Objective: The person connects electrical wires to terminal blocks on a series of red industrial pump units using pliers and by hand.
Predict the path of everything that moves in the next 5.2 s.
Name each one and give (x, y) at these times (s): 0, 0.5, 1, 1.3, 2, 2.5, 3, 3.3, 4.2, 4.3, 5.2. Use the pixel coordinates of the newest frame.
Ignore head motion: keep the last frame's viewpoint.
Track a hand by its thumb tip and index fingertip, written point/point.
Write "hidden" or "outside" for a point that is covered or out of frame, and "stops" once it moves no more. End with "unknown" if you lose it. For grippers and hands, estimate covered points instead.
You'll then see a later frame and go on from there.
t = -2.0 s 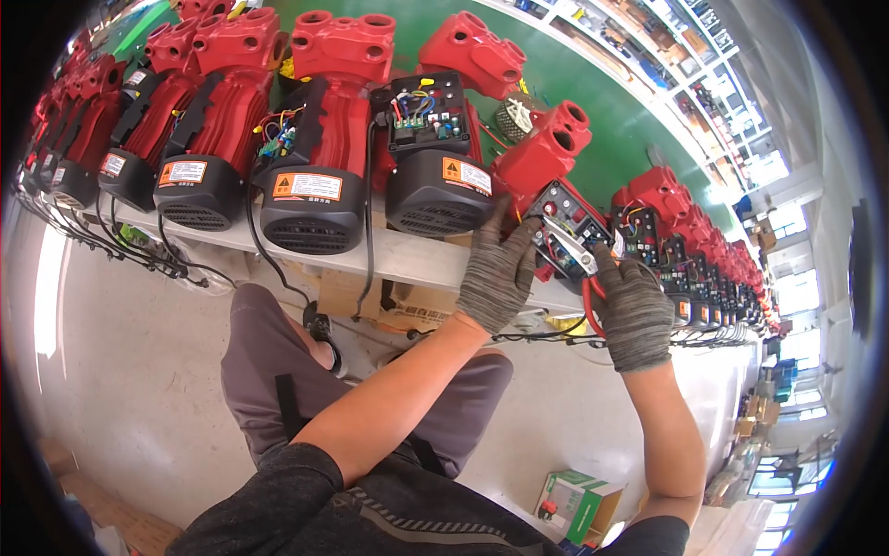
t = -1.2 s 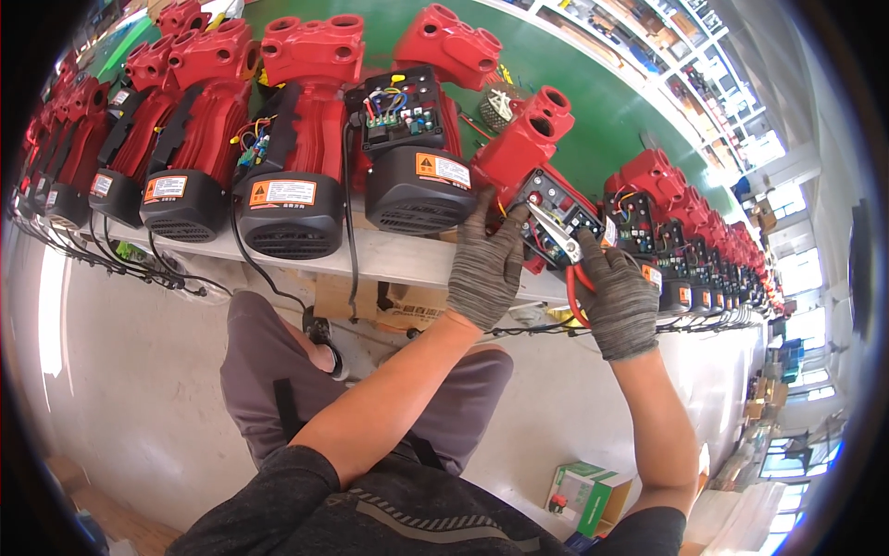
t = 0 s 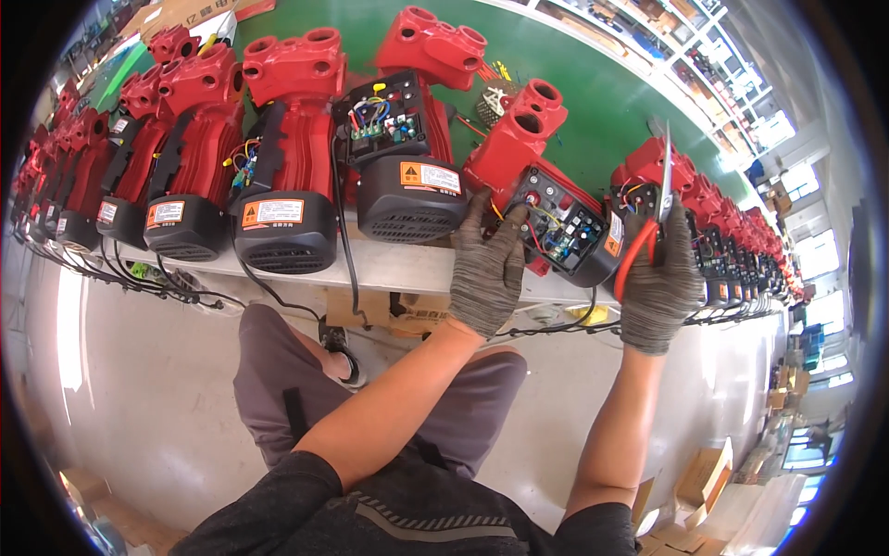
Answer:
red-handled scissors: (661, 215) (573, 259) (568, 255) (564, 254) (691, 246) (535, 298) (518, 269) (511, 265) (508, 262) (509, 264) (521, 270)
left hand: (514, 242)/(520, 207) (512, 241)/(520, 207) (511, 242)/(521, 207) (513, 242)/(521, 207) (520, 242)/(524, 208) (514, 240)/(520, 206) (534, 260)/(519, 203) (531, 266)/(519, 203) (521, 256)/(504, 199) (524, 260)/(503, 200) (530, 258)/(525, 206)
right hand: (629, 230)/(668, 199) (573, 284)/(590, 241) (572, 285)/(588, 237) (568, 284)/(585, 236) (654, 255)/(687, 230) (531, 318)/(514, 314) (551, 273)/(491, 275) (543, 274)/(486, 266) (526, 269)/(488, 274) (526, 276)/(482, 269) (546, 280)/(494, 272)

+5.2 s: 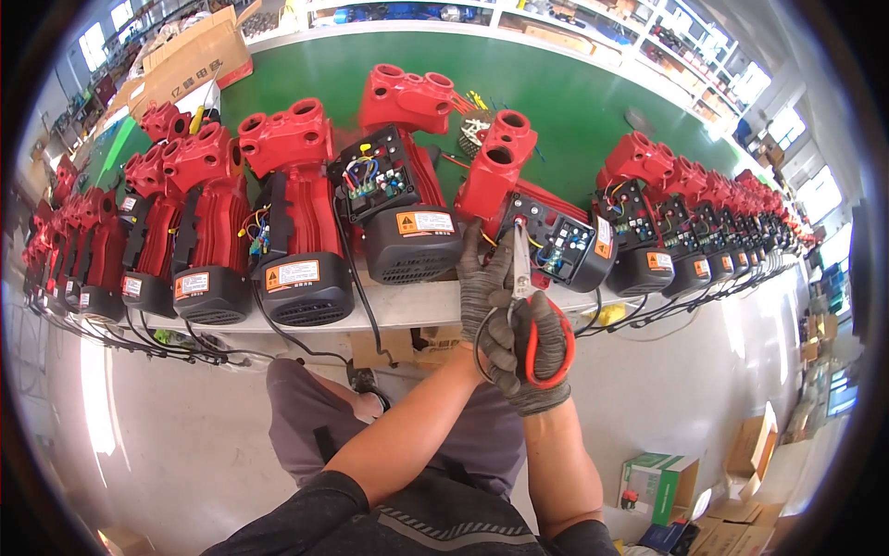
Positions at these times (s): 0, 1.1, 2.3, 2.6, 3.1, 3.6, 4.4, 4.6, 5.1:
red-handled scissors: (522, 289) (514, 285) (641, 229) (558, 289) (518, 284) (515, 284) (678, 219) (641, 248) (590, 169)
left hand: (531, 275)/(518, 229) (541, 293)/(513, 229) (510, 261)/(511, 228) (514, 266)/(514, 233) (534, 285)/(504, 224) (528, 284)/(520, 229) (516, 264)/(515, 229) (514, 266)/(512, 233) (507, 261)/(506, 227)
right hand: (547, 294)/(498, 295) (538, 290)/(493, 294) (673, 245)/(608, 207) (581, 291)/(530, 293) (542, 287)/(496, 292) (536, 288)/(493, 294) (704, 244)/(652, 202) (663, 259)/(604, 228) (584, 176)/(596, 164)

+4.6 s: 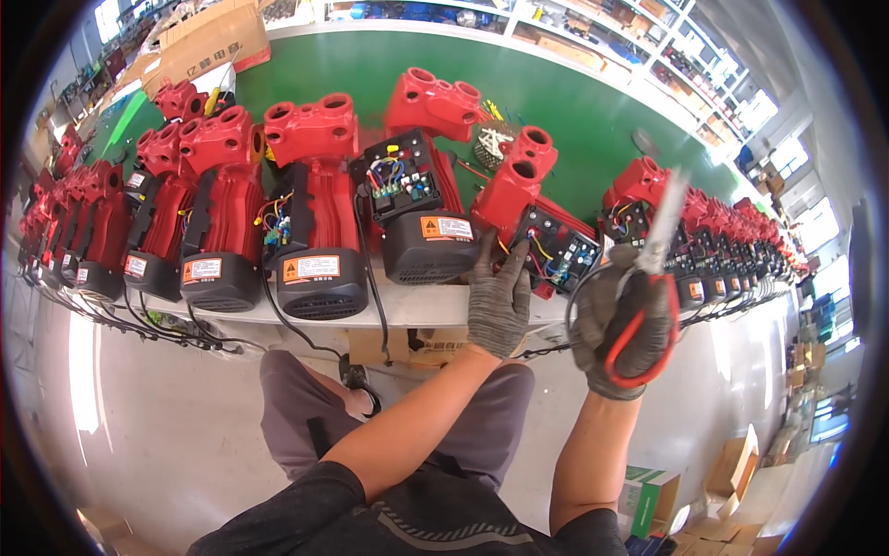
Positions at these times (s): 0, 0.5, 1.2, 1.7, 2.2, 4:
red-handled scissors: (649, 267) (604, 188) (555, 183) stops
left hand: (523, 274)/(524, 242) (517, 269)/(519, 236) (501, 346)/(507, 322) (432, 405)/(431, 401) (434, 366)/(429, 381) (307, 91)/(314, 126)
right hand: (668, 278)/(616, 246) (596, 194)/(607, 183) (559, 362)/(522, 349) (470, 443)/(445, 421) (452, 413)/(439, 389) (388, 234)/(374, 167)

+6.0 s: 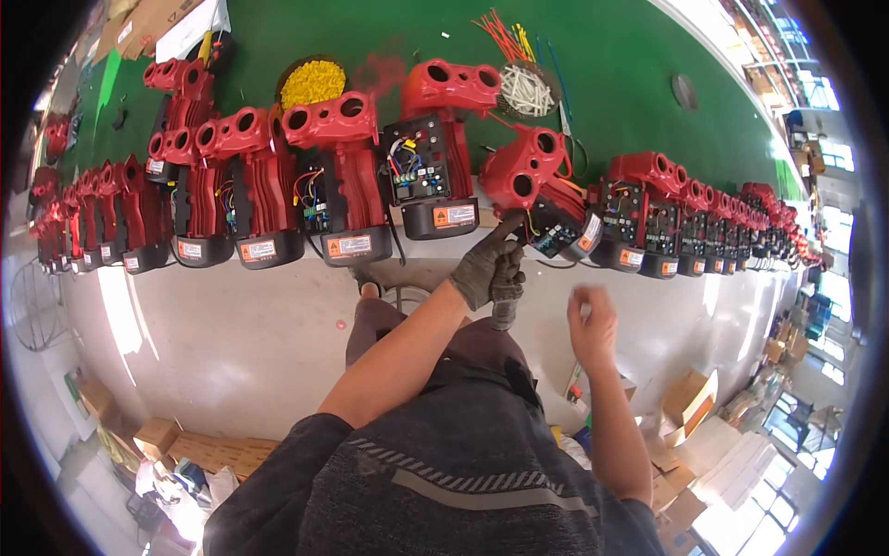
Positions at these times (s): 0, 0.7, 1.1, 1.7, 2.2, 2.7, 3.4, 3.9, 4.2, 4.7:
red and gold cigarette pack: hidden hidden hidden hidden hidden hidden (542, 372) (559, 315) (534, 265) (528, 261)
left hand: (514, 246)/(521, 218) (507, 243)/(510, 214) (506, 243)/(507, 215) (507, 244)/(504, 213) (504, 243)/(502, 213) (502, 243)/(503, 214) (498, 231)/(500, 208) (509, 239)/(504, 211) (524, 246)/(519, 216) (512, 255)/(506, 212)
right hand: (572, 307)/(575, 302) (484, 335)/(486, 333) (485, 354)/(475, 345) (478, 338)/(481, 333) (488, 368)/(487, 359) (516, 393)/(521, 390) (538, 377)/(552, 366) (570, 330)/(582, 324) (550, 275)/(556, 274) (550, 273)/(555, 268)

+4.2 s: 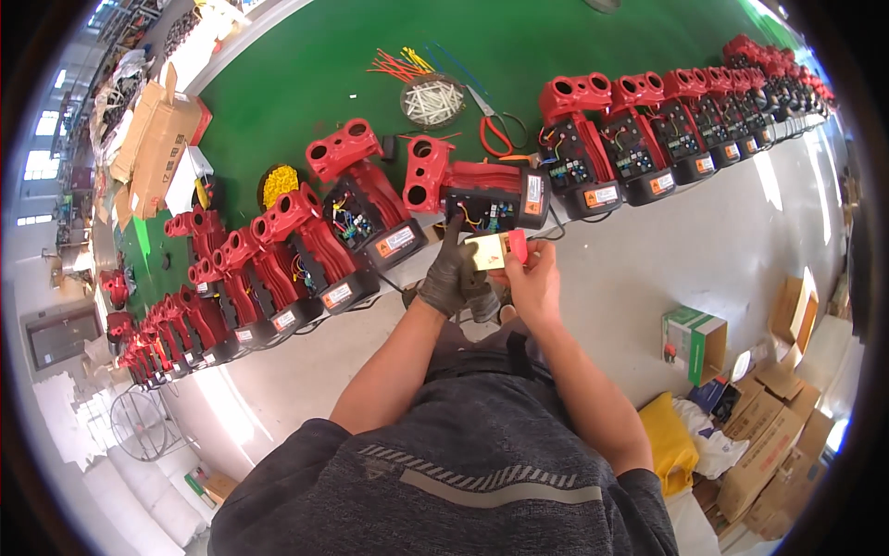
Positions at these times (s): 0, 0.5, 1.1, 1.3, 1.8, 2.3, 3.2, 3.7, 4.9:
red and gold cigarette pack: (496, 250) (492, 248) (494, 256) (491, 267) (487, 259) (484, 250) hidden hidden (496, 259)
small red lighter: hidden hidden (532, 235) (495, 226) (486, 225) (479, 227) (484, 224) (485, 226) hidden
left hand: (470, 238)/(471, 212) (474, 250)/(464, 213) (472, 257)/(470, 212) (481, 261)/(467, 216) (487, 260)/(481, 216) (487, 254)/(488, 216) (479, 250)/(482, 213) (486, 249)/(488, 220) (480, 253)/(480, 220)
right hand: (512, 252)/(524, 248) (509, 251)/(515, 243) (549, 218)/(548, 213) (493, 227)/(489, 218) (486, 229)/(487, 218) (486, 226)/(490, 217) (483, 227)/(486, 214) (483, 227)/(486, 219) (482, 215)/(485, 198)

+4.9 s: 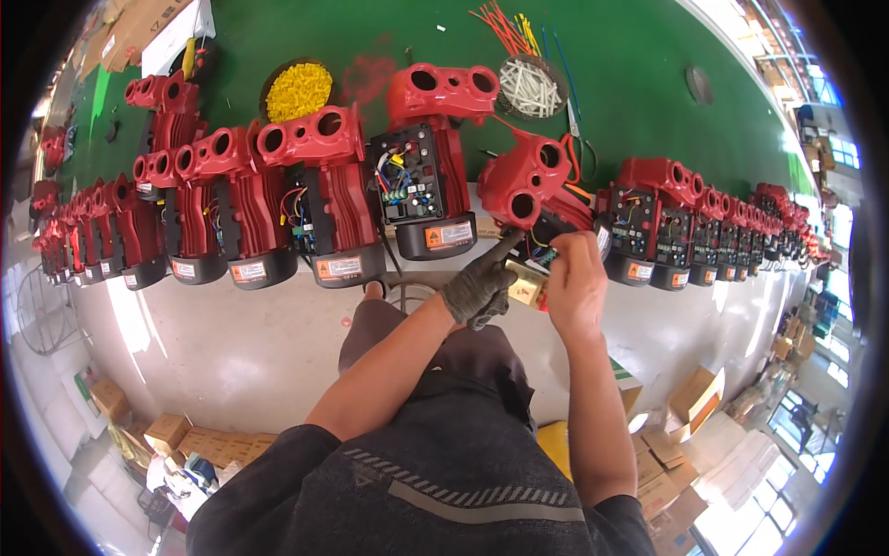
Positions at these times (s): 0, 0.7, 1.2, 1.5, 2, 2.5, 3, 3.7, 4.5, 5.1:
red and gold cigarette pack: (526, 285) (518, 290) (532, 288) (536, 290) (530, 292) (534, 294) (538, 296) (529, 296) (475, 294) (478, 298)
left hand: (518, 275)/(519, 234) (527, 273)/(532, 237) (521, 275)/(529, 235) (515, 286)/(531, 235) (518, 282)/(529, 238) (521, 288)/(535, 242) (526, 285)/(538, 236) (512, 284)/(532, 233) (472, 269)/(520, 236) (480, 269)/(516, 240)
right hand: (554, 248)/(567, 233) (534, 242)/(544, 240) (650, 246)/(648, 244) (630, 350)/(632, 343) (543, 250)/(544, 228) (540, 249)/(540, 224) (556, 242)/(562, 230) (587, 319)/(575, 310) (523, 265)/(529, 248) (523, 258)/(530, 247)

